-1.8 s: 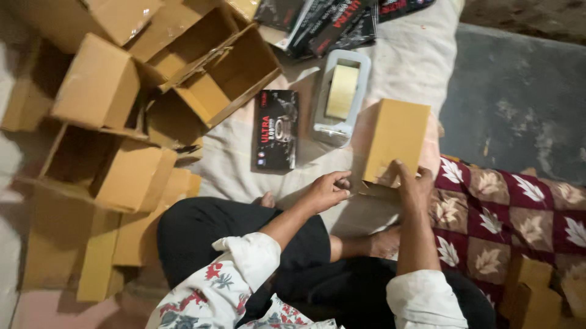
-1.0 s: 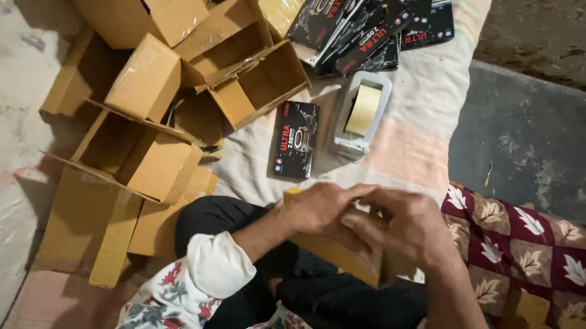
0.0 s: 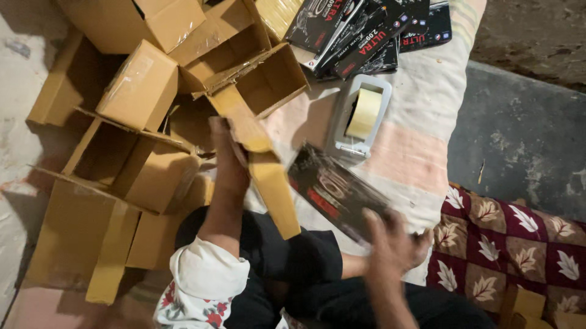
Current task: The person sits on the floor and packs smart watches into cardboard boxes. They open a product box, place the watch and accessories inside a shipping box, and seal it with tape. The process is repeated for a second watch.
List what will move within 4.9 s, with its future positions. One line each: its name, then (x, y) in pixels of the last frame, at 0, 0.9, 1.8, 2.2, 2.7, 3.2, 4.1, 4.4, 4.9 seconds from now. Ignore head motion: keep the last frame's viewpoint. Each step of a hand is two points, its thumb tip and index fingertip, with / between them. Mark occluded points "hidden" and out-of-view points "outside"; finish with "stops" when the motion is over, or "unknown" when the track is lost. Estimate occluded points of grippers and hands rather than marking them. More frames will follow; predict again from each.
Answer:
slim brown cardboard box: (261, 169) (348, 214) (346, 219) (344, 215) (349, 215) (351, 218) (358, 224) (323, 220) (328, 215)
black Ultra smart watch box: (342, 194) (464, 228) (426, 213) (366, 201) (369, 190) hidden hidden hidden hidden
left hand: (227, 123)/(246, 117) (357, 176)/(351, 182) (364, 180)/(356, 190) (346, 168)/(344, 180) (355, 180)/(343, 154) (356, 175)/(351, 168) (370, 189)/(361, 172) (343, 184)/(337, 175) (342, 177)/(340, 159)
right hand: (375, 222)/(380, 211) (519, 276)/(527, 268) (473, 208)/(481, 200) (381, 209)/(399, 193) (378, 207)/(390, 192) (385, 182)/(387, 179) (386, 194)/(387, 187) (393, 184)/(390, 175) (357, 140)/(356, 147)

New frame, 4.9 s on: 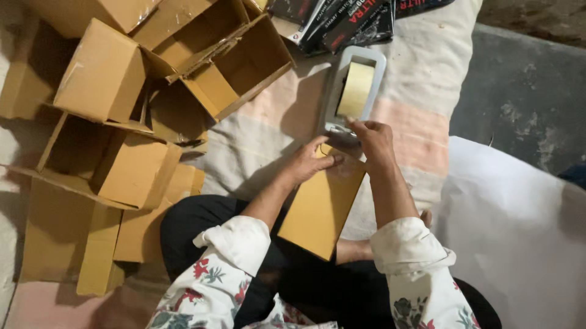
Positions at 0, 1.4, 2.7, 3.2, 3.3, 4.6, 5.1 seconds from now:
slim brown cardboard box: (322, 203) (337, 195) (327, 216) (326, 216) (326, 216) (330, 222) (329, 222)
left hand: (335, 162)/(333, 144) (343, 151)/(334, 142) (325, 154)/(326, 159) (322, 154)/(323, 156) (324, 154)/(322, 158) (347, 147)/(343, 159) (349, 154)/(342, 162)
right hand: (350, 123)/(350, 130) (353, 142)/(352, 150) (348, 152)/(350, 156) (342, 157)/(348, 158) (341, 157)/(349, 157) (333, 179)/(337, 177) (333, 178)/(335, 176)

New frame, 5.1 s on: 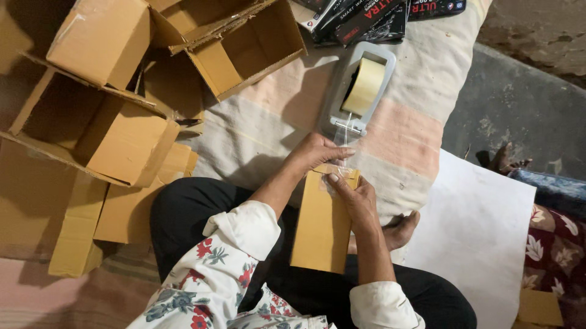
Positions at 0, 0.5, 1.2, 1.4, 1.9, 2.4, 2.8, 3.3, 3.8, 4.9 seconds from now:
slim brown cardboard box: (324, 219) (325, 218) (329, 215) (329, 215) (328, 218) (327, 218) (327, 220) (334, 203) (329, 188) (329, 200)
left hand: (350, 153)/(340, 160) (348, 156)/(339, 160) (345, 156)/(341, 157) (346, 153)/(342, 155) (348, 151)/(339, 160) (348, 156)/(336, 165) (349, 148)/(343, 157) (358, 128)/(359, 127) (358, 117)/(351, 113) (355, 126)/(348, 123)
right hand: (333, 176)/(333, 173) (333, 175)/(333, 172) (336, 175)/(338, 172) (336, 174)/(337, 170) (334, 177)/(336, 172) (333, 178)/(333, 174) (334, 178)/(335, 175) (343, 164)/(346, 161) (338, 147)/(337, 146) (338, 158)/(338, 159)

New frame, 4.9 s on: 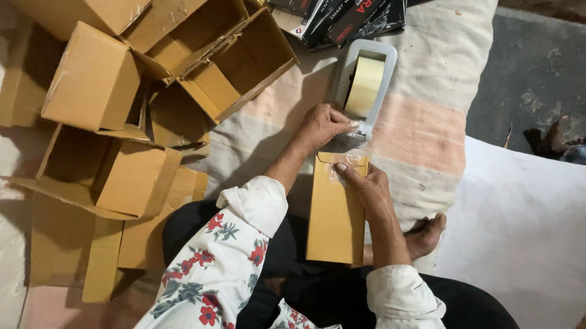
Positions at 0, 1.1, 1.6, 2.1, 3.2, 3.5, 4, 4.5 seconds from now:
slim brown cardboard box: (337, 208) (337, 205) (338, 201) (340, 203) (333, 263) (329, 260) (331, 262) (335, 232)
left hand: (357, 127)/(351, 125) (353, 124)/(346, 123) (355, 126)/(350, 126) (355, 127)/(349, 125) (341, 213)/(332, 220) (337, 211)/(339, 215) (358, 243)/(338, 213) (311, 186)/(300, 190)
right hand: (340, 165)/(343, 164) (346, 160)/(344, 160) (351, 141)/(345, 149) (350, 148)/(347, 157) (374, 222)/(371, 210) (374, 226)/(370, 208) (375, 216)/(363, 204) (384, 211)/(394, 208)

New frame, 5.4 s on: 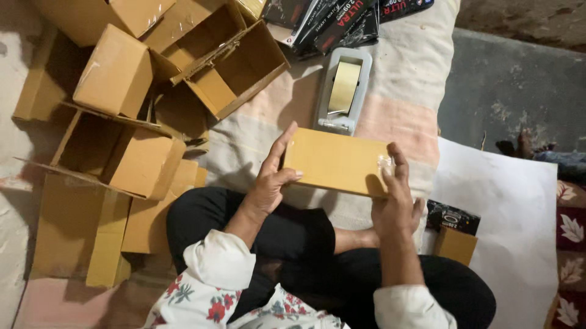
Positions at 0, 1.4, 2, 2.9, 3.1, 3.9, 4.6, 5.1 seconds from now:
slim brown cardboard box: (337, 163) (325, 176) (325, 176) (325, 176) (325, 176) (325, 176) (327, 171) (332, 177)
left hand: (295, 170)/(294, 126) (324, 121)/(317, 117) (346, 106)/(345, 112) (339, 120)/(339, 124) (338, 124)/(337, 129) (329, 134)/(330, 138) (302, 141)/(288, 143) (292, 133)/(289, 148)
right hand: (386, 171)/(393, 145) (366, 166)/(370, 160) (363, 161)/(366, 160) (353, 124)/(350, 133) (352, 129)/(350, 138) (347, 138)/(345, 147) (359, 178)/(372, 178) (302, 164)/(316, 144)

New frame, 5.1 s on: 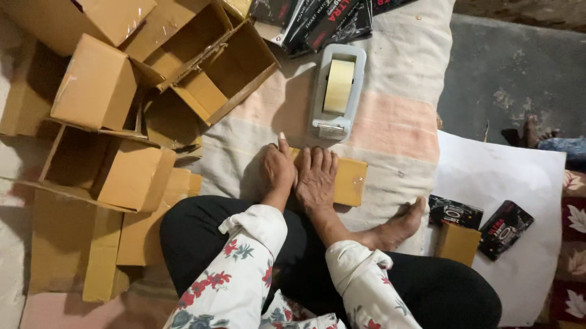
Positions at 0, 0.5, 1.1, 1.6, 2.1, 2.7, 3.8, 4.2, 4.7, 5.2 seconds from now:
slim brown cardboard box: (326, 177) (318, 170) (320, 174) (331, 168) (326, 181) (316, 181) (306, 190) (297, 196) (269, 244) (291, 246)
left hand: (284, 133)/(281, 148) (284, 131)/(284, 150) (283, 129)/(284, 141) (288, 142)/(275, 153) (294, 143)/(285, 146) (298, 145)/(290, 145) (287, 137)/(282, 149) (277, 148)/(268, 152) (257, 203)/(264, 185) (282, 198)/(268, 184)
right hand: (294, 166)/(308, 144) (318, 160)/(335, 150) (328, 202)/(332, 151) (354, 162)/(367, 147) (301, 165)/(305, 144) (309, 167)/(317, 160) (301, 190)/(318, 162) (323, 211)/(343, 196) (293, 251)/(299, 227) (312, 263)/(313, 250)

